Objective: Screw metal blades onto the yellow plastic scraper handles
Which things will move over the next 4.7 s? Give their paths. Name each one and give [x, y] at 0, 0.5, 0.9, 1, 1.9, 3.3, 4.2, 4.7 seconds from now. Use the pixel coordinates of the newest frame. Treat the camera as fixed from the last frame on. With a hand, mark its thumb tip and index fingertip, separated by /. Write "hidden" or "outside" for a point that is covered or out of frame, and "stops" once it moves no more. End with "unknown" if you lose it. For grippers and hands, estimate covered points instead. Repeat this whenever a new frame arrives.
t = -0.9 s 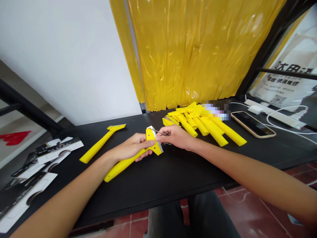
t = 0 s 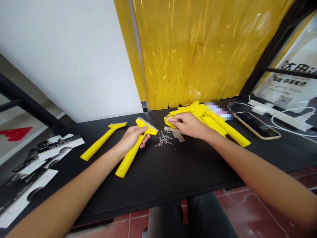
yellow plastic scraper with metal blade: [137, 144] [138, 145] [139, 146] [139, 147] [138, 146] [139, 149] [140, 150] [141, 151]
small red-handled screwdriver: [176, 120] [172, 133] [172, 126] [172, 126] [173, 141] [170, 143] stops
left hand: [151, 127]/[148, 135] [152, 127]/[149, 134] [154, 130]/[152, 137] [154, 130]/[153, 138] [150, 128]/[149, 134] [155, 129]/[153, 136] stops
right hand: [168, 120]/[177, 127] [169, 138]/[168, 140] [166, 132]/[166, 132] [165, 134]/[165, 133] [168, 144]/[166, 144] [162, 135]/[160, 136] [160, 135]/[157, 136] [161, 135]/[157, 140]

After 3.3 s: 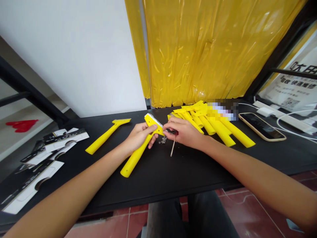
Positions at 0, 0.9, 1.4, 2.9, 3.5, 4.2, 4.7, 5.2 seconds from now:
yellow plastic scraper with metal blade: [143, 145] [145, 146] [145, 146] [159, 126] [159, 123] stops
small red-handled screwdriver: [174, 140] [174, 141] [173, 142] [175, 121] stops
left hand: [160, 126]/[158, 133] [160, 126]/[159, 132] [161, 127]/[159, 134] [160, 137]/[162, 125] [153, 135]/[161, 130] [155, 135]/[161, 129] stops

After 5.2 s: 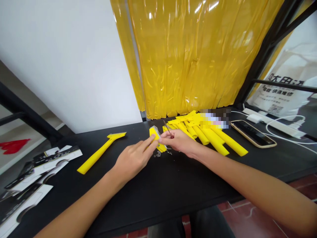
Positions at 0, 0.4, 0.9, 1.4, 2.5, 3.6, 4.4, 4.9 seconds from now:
yellow plastic scraper with metal blade: [155, 136] [155, 139] [140, 143] [139, 153] [143, 160] [144, 162] [144, 163] [141, 157]
small red-handled screwdriver: [169, 132] [169, 132] [175, 127] [168, 148] [169, 131] [167, 139] [164, 133] [167, 127]
left hand: [151, 149]/[157, 142] [149, 149]/[159, 144] [149, 142]/[149, 137] [151, 140]/[145, 136] [157, 147]/[155, 143] [161, 147]/[154, 144] [160, 146]/[153, 144] [153, 141]/[146, 140]
right hand: [157, 142]/[160, 142] [157, 142]/[162, 141] [167, 131]/[169, 135] [171, 149]/[171, 151] [158, 138]/[158, 139] [158, 142]/[159, 143] [155, 140]/[160, 140] [167, 127]/[168, 126]

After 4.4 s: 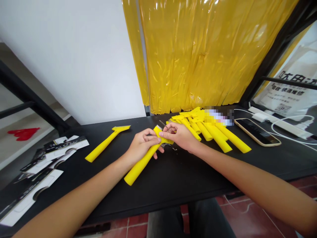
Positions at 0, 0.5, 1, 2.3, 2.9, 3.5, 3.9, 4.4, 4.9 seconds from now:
yellow plastic scraper with metal blade: [148, 155] [145, 149] [145, 150] [144, 150] [138, 147] [137, 144] stops
small red-handled screwdriver: [167, 128] [172, 122] [172, 126] [170, 128] [165, 125] [165, 124] [166, 126] [165, 128] [166, 125]
left hand: [164, 139]/[157, 137] [157, 134]/[150, 133] [158, 135]/[151, 133] [158, 134]/[149, 132] [151, 129]/[143, 128] [148, 128]/[142, 126] [148, 129]/[143, 127] [145, 128]/[144, 124] [148, 130]/[146, 126]
right hand: [159, 134]/[164, 134] [171, 121]/[172, 120] [169, 125]/[173, 127] [168, 128]/[170, 127] [168, 128]/[169, 126] [169, 125]/[171, 132] [169, 125]/[172, 132] [166, 129]/[168, 134] [167, 127]/[169, 130]

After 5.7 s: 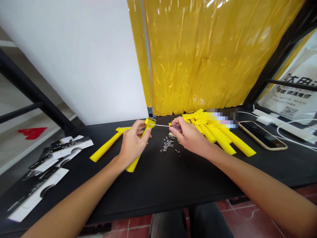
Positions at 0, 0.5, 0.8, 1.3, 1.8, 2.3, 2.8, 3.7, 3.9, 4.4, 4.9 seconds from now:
small red-handled screwdriver: [170, 126] [170, 128] [171, 128] [171, 127] [171, 130] [170, 128] [170, 129] [168, 133] stops
right hand: [171, 129]/[172, 128] [171, 128]/[173, 130] [170, 131]/[172, 129] [171, 128]/[173, 131] [172, 127]/[174, 134] [169, 131]/[172, 131] [169, 132]/[171, 131] [168, 130]/[172, 143] [166, 133]/[171, 138] [168, 130]/[173, 141] [167, 130]/[177, 141]

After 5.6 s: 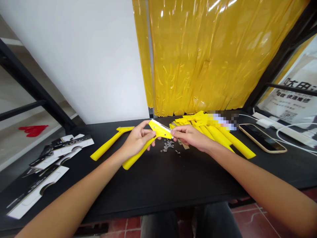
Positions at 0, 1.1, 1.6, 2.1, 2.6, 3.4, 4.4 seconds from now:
yellow plastic scraper with metal blade: [145, 147] [140, 144] [140, 148] [146, 161] [146, 164] [157, 147] [137, 146]
small red-handled screwdriver: [172, 131] [174, 141] [174, 134] [167, 142] [166, 145] [170, 132] [176, 138]
left hand: [158, 133]/[158, 123] [154, 131]/[152, 136] [159, 135]/[154, 141] [170, 147]/[170, 150] [171, 150]/[172, 151] [158, 150]/[165, 135] [155, 137]/[150, 141]
right hand: [170, 134]/[174, 141] [174, 146]/[175, 147] [173, 139]/[174, 140] [166, 142]/[162, 141] [167, 145]/[161, 147] [165, 137]/[172, 141] [176, 143]/[178, 144]

